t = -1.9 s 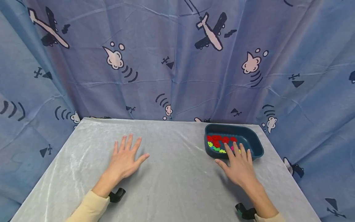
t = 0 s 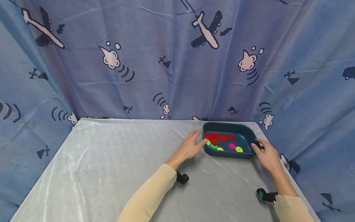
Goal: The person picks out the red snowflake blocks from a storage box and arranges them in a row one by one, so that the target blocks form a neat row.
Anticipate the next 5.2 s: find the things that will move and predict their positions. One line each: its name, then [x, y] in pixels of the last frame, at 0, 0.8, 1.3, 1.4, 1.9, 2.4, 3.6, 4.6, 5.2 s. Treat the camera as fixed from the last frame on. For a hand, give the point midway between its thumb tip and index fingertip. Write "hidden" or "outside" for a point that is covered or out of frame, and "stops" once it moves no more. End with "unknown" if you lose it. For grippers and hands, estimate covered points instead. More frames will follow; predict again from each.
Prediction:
dark teal plastic storage box: [230, 140] [230, 140] [225, 141] [222, 141] [211, 143] [194, 144] [169, 154] stops
left hand: [210, 134] [214, 136] [207, 136] [205, 137] [193, 138] [176, 141] [149, 151] stops
right hand: [260, 141] [260, 142] [255, 143] [253, 143] [241, 145] [227, 146] [204, 152] [192, 145] [184, 144]

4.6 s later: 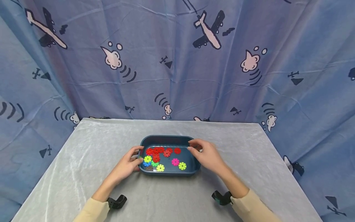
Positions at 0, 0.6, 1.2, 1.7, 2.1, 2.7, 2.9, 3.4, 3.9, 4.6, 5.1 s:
red snowflake block: [167, 154] [167, 154] [167, 154] [166, 154] [167, 154] [166, 154] [166, 154] [168, 153] [174, 151] [189, 143] [201, 137]
right hand: [193, 145] [185, 144] [176, 146] [172, 149] [172, 153] [173, 154] [174, 154] [176, 152] [181, 151] [197, 143] [209, 137]

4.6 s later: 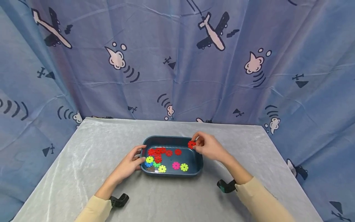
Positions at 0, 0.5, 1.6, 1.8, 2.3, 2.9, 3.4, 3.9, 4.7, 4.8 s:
red snowflake block: [192, 144] [204, 138] [206, 146] stops
right hand: [199, 145] [212, 139] [214, 146] [214, 145] [213, 143] [200, 139] [187, 144] [183, 148] [181, 154] [181, 154]

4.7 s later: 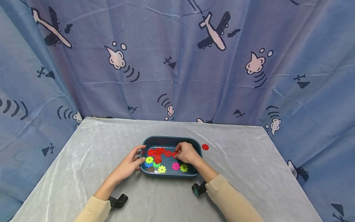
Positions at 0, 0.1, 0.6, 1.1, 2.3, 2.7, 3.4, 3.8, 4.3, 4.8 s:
red snowflake block: [175, 155] [175, 155] [174, 154] [174, 152] [186, 147] [198, 142] [211, 145] [213, 147] stops
right hand: [181, 154] [181, 154] [181, 154] [181, 152] [193, 147] [206, 142] [218, 144] [220, 147] [221, 145] [217, 140]

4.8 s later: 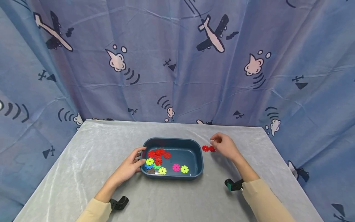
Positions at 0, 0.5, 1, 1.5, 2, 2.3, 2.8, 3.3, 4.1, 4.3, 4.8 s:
red snowflake block: [167, 155] [167, 155] [167, 155] [167, 155] [167, 155] [167, 155] [168, 156] [169, 156] [177, 151] [181, 149] [194, 145]
right hand: [217, 141] [203, 139] [190, 143] [179, 149] [174, 153] [173, 154] [173, 155] [176, 155] [184, 150] [188, 148] [203, 144]

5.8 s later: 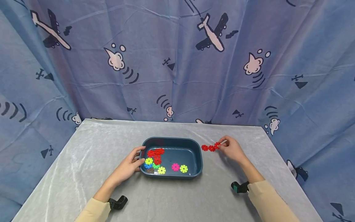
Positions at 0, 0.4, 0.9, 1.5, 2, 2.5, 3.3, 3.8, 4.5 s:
right hand: [225, 144] [226, 147] [226, 145] [219, 137] [207, 138] [192, 142] [173, 151] [165, 157] [163, 160]

